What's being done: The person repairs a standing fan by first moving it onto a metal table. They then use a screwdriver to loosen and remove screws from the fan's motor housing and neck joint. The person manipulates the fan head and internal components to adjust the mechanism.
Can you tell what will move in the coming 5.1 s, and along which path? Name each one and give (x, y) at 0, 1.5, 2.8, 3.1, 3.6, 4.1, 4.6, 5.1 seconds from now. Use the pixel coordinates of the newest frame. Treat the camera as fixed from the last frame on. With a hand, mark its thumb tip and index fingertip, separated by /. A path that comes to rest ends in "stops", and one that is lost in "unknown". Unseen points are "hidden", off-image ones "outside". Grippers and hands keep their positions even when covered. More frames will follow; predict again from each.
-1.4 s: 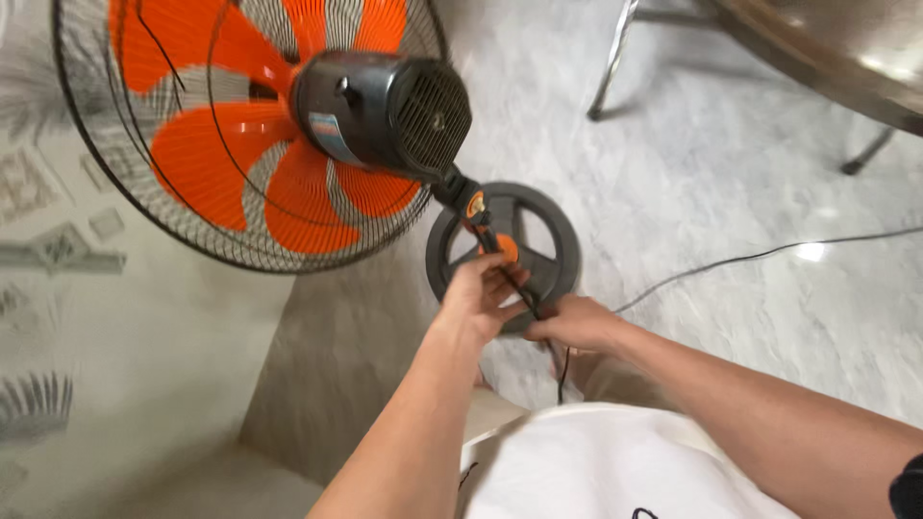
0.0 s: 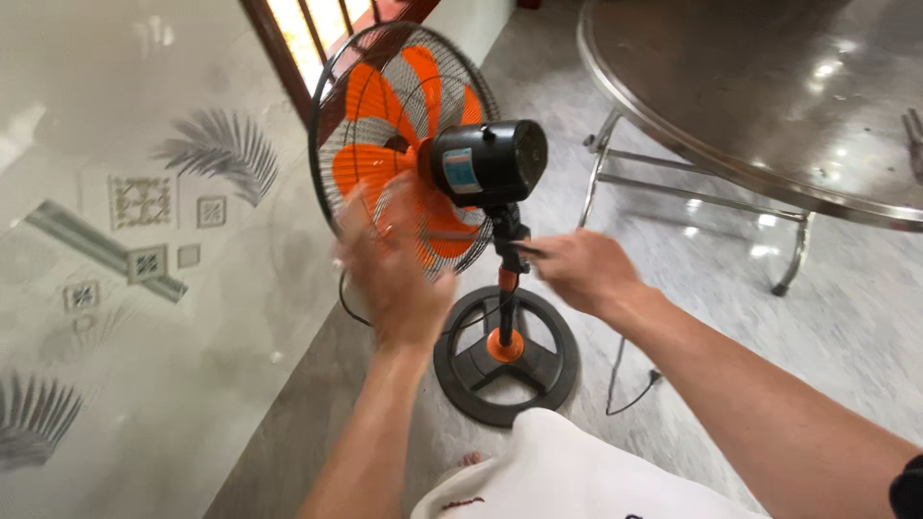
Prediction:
black fan with orange blades: (450, 166) (450, 166) (450, 166) (450, 166) (517, 164) (501, 168) (515, 147) (522, 144)
black power cord: (447, 238) (388, 328) (374, 431) (555, 232) stops
left hand: (445, 272)/(398, 203) (474, 321)/(479, 308) (454, 343)/(457, 349) (508, 287)/(509, 295) (537, 255)/(516, 254) (531, 245)/(515, 253) (536, 212)/(525, 216) (538, 220)/(529, 220)
right hand: (534, 253)/(523, 256) (473, 353)/(473, 354) (523, 357)/(518, 335) (571, 322)/(570, 313) (588, 291)/(585, 288) (581, 281)/(577, 281) (532, 247)/(535, 226) (538, 227)/(544, 209)

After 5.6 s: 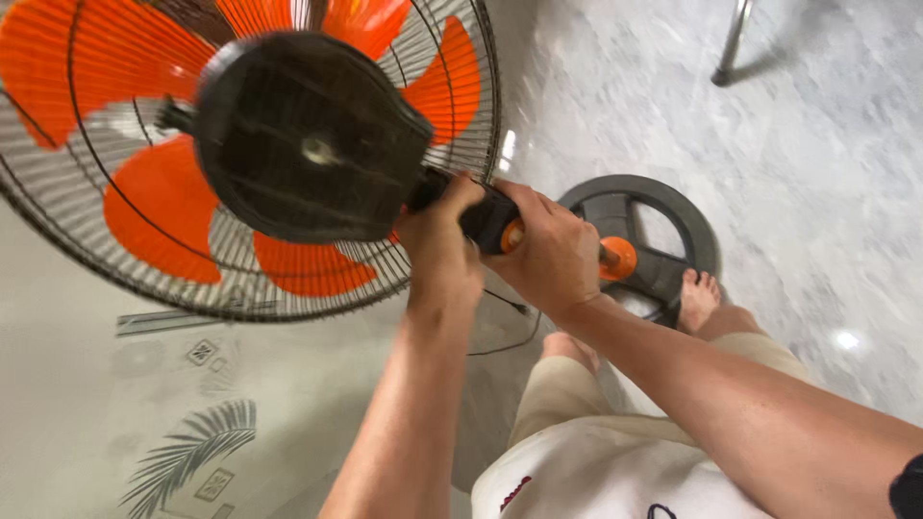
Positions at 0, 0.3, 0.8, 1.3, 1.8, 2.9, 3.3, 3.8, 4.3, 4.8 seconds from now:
black fan with orange blades: (303, 141) (308, 145) (327, 147) (328, 154) (344, 136) (314, 146) (329, 149) (335, 129) (345, 113) (311, 114)
left hand: (478, 189)/(467, 179) (481, 183)/(454, 165) (496, 175)/(466, 163) (499, 223)/(483, 209) (501, 195)/(475, 177) (484, 193)/(459, 177) (494, 193)/(481, 191) (504, 195)/(488, 182) (492, 187)/(481, 181) (482, 184)/(462, 161)
right hand: (489, 238)/(500, 187) (487, 239)/(503, 178) (545, 266)/(547, 218) (554, 265)/(554, 207) (550, 272)/(558, 221) (541, 254)/(542, 209) (530, 251)/(526, 218) (525, 256)/(522, 220) (526, 257)/(520, 226) (526, 242)/(522, 207)

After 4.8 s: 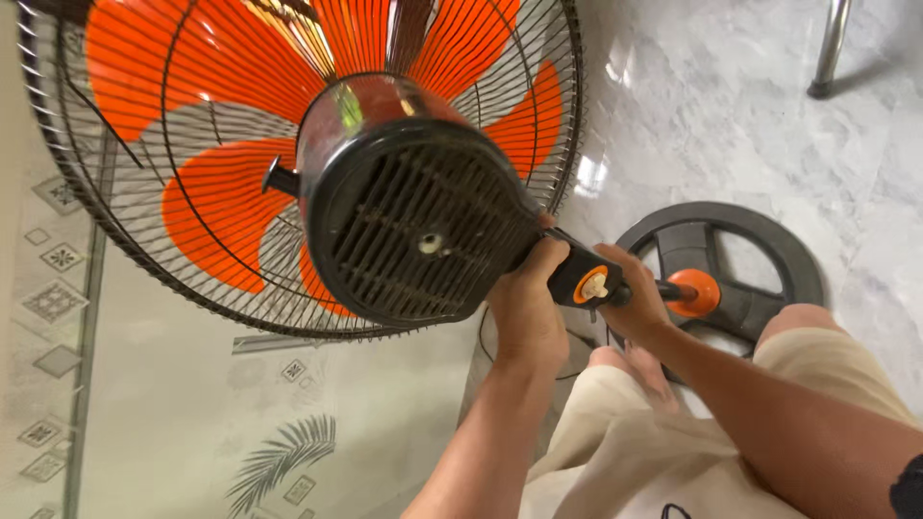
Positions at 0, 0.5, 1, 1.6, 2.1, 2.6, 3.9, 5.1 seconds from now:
black fan with orange blades: (387, 176) (304, 122) (329, 168) (451, 186) hidden hidden hidden hidden
black power cord: (483, 343) (483, 343) (483, 343) (483, 343) (483, 343) (483, 343) outside outside
left hand: (554, 248)/(533, 223) (519, 228)/(503, 204) (511, 267)/(508, 236) (726, 433)/(729, 367) unknown
right hand: (595, 294)/(591, 257) (572, 312)/(578, 273) (594, 319)/(608, 278) (765, 481)/(782, 411) outside unknown

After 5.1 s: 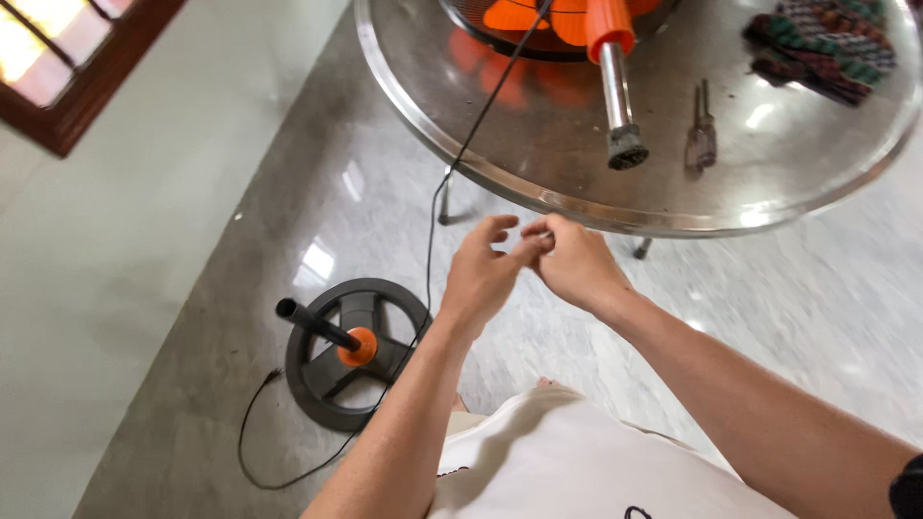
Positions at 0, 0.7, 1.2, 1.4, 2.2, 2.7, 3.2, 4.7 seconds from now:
black fan with orange blades: (570, 17) (570, 17) (570, 17) (570, 17) outside outside outside outside
black power cord: (430, 274) (430, 274) (446, 159) (466, 121) (447, 148) stops
left hand: (536, 239)/(512, 219) (506, 250)/(492, 237) (448, 165)/(439, 162) (490, 120)/(476, 122) (565, 96)/(553, 103) (449, 86)/(423, 72) (502, 30)/outside (484, 44)/(461, 9)
right hand: (527, 254)/(529, 233) (511, 275)/(502, 269) (486, 199)/(488, 193) (547, 127)/(547, 116) (610, 70)/(596, 78) (619, 80)/(613, 80) (594, 89)/(590, 91) (647, 28)/(620, 63)

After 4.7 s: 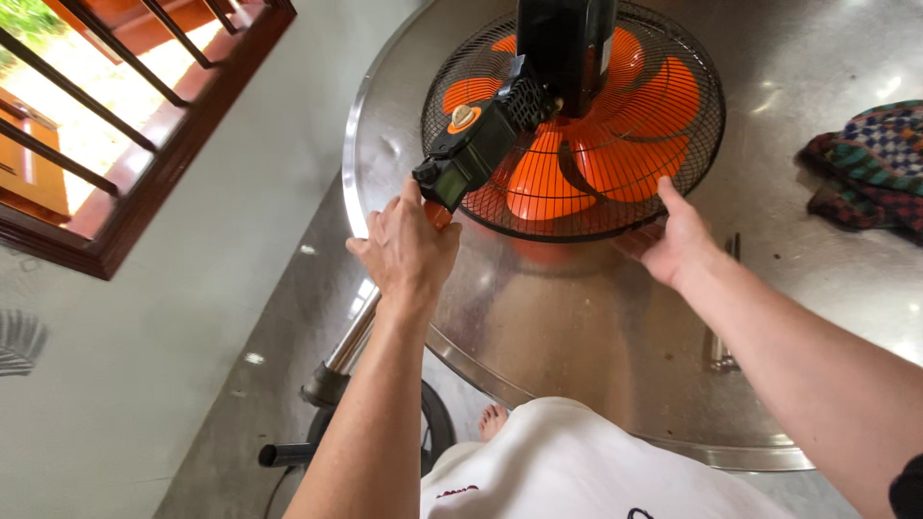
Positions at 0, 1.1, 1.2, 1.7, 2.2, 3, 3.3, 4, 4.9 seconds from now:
black fan with orange blades: (555, 115) (599, 98) (599, 101) (589, 99) (535, 119) (583, 153) (553, 154) (558, 117) (524, 113)
screwdriver with translucent handle: (728, 310) (728, 310) (728, 310) (728, 310) (728, 310) (728, 310) (728, 310) (728, 310) (733, 272)
left hand: (448, 232)/(420, 197) (416, 205)/(377, 164) (415, 203)/(381, 166) (485, 236)/(470, 219) (478, 219)/(463, 194) (631, 258)/(612, 195) (617, 278)/(592, 207) (532, 186)/(511, 153) (511, 180)/(464, 141)
right hand: (663, 174)/(636, 196) (640, 207)/(643, 221) (639, 210)/(640, 223) (633, 214)/(644, 206) (631, 267)/(657, 242) (649, 249)/(603, 280) (639, 260)/(596, 293) (777, 247)/(838, 201) (732, 254)/(722, 258)

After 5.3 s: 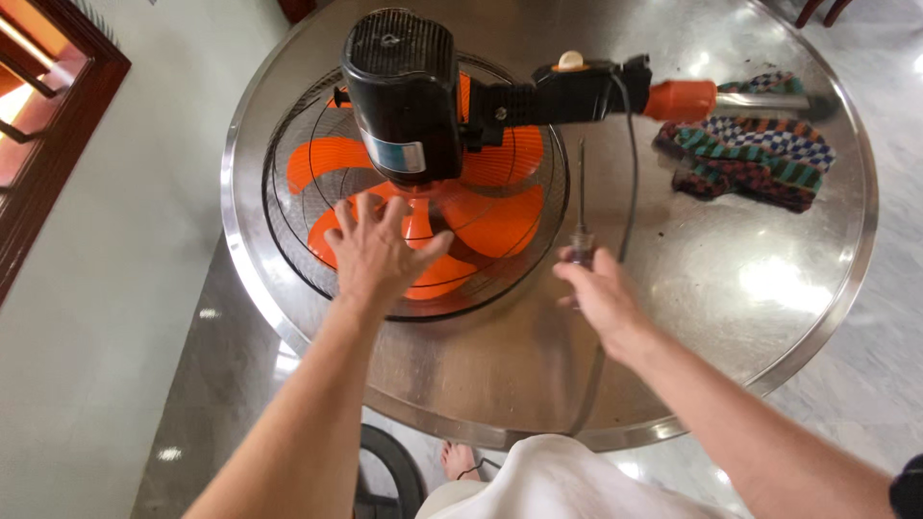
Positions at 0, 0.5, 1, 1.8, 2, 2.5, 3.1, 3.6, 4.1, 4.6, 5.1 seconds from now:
black fan with orange blades: (421, 159) (421, 159) (416, 187) (414, 201) (415, 194) (418, 195) (419, 194) (420, 195) (417, 196) (412, 183) (415, 191)
screwdriver with translucent handle: (581, 223) (563, 183) (560, 213) (562, 138) (540, 125) (548, 113) (546, 114) (555, 75) (569, 55) (529, 74) (591, 29)
left hand: (447, 244)/(407, 212) (457, 253)/(361, 192) (426, 175)/(344, 124) (453, 198)/(348, 165) (451, 198)/(366, 178) (452, 197)/(369, 176) (453, 201)/(367, 178) (453, 203)/(363, 178) (451, 207)/(361, 175) (447, 211)/(355, 175) (444, 212)/(356, 173)
right hand: (563, 261)/(563, 259) (551, 209)/(566, 213) (546, 230)/(555, 226) (539, 104)/(521, 114) (523, 101)/(524, 118) (540, 86)/(529, 100) (540, 86)/(532, 91) (539, 53)/(528, 63) (544, 36)/(535, 53) (518, 57)/(510, 65) (557, 39)/(541, 85)

